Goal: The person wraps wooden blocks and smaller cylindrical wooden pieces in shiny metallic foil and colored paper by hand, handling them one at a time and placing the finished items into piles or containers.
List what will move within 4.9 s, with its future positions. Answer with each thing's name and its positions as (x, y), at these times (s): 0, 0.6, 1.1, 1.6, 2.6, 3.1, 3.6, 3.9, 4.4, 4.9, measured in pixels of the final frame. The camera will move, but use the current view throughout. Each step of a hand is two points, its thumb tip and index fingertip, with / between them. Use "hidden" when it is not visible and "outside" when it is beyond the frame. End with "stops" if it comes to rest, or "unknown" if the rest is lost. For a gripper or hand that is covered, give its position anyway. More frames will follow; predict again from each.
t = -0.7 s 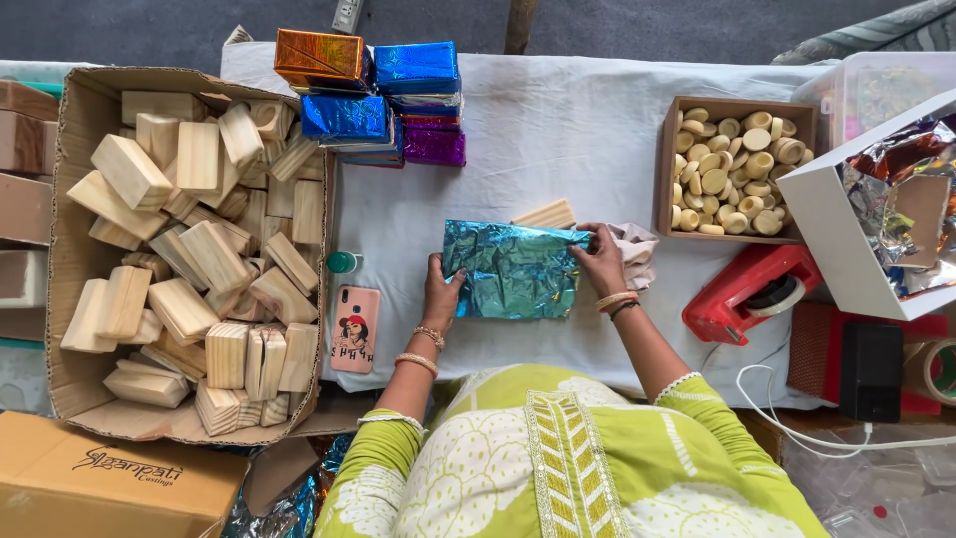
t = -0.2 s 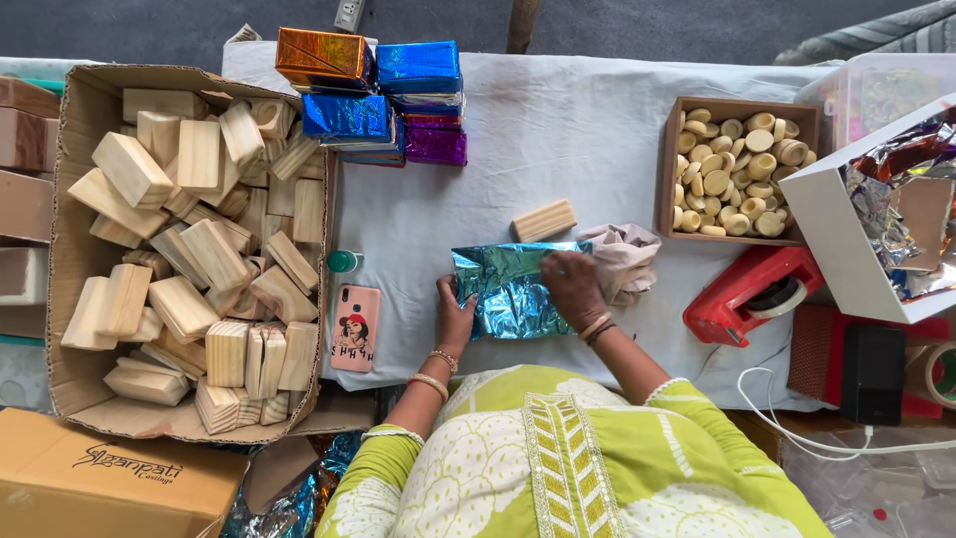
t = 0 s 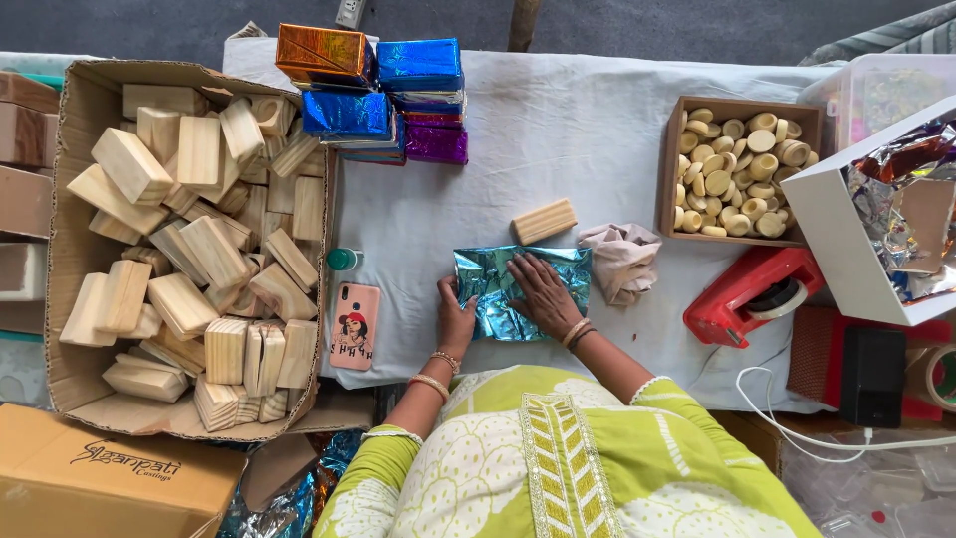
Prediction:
teal metallic foil sheet: (518, 293) (520, 294) (525, 294) (528, 296) (497, 276) (496, 270) (502, 269) (505, 278) (502, 301) (495, 316)
left hand: (475, 296)/(456, 277) (527, 301)/(522, 266) (511, 297)/(488, 251) (504, 271)/(501, 240) (493, 243)/(482, 239) (482, 237)/(473, 234) (483, 240)/(473, 240) (485, 245)/(468, 250) (491, 268)/(472, 266) (503, 285)/(487, 275)
right hand: (512, 298)/(509, 265) (514, 301)/(515, 257) (548, 288)/(567, 244) (568, 263)/(572, 243) (534, 264)/(533, 228) (544, 265)/(545, 241) (543, 266)/(553, 239) (549, 266)/(546, 254) (558, 294)/(552, 291) (513, 326)/(509, 317)

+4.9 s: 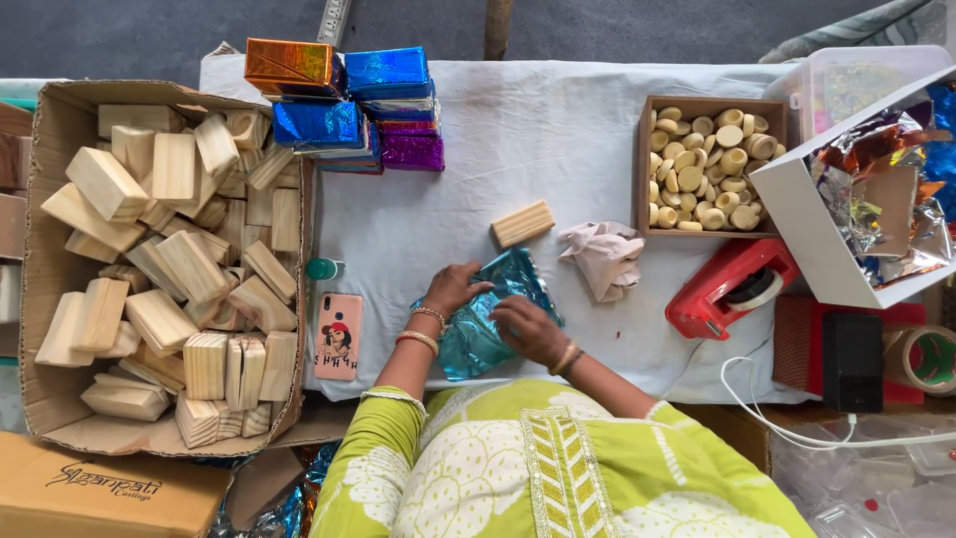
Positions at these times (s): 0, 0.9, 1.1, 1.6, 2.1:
left hand: (492, 284)/(475, 275) (441, 289)/(433, 286) (446, 278)/(436, 275) (447, 267)/(419, 244) (448, 271)/(423, 245)
right hand: (501, 323)/(496, 313) (502, 307)/(495, 271) (513, 303)/(512, 255) (525, 282)/(538, 236) (530, 264)/(545, 242)

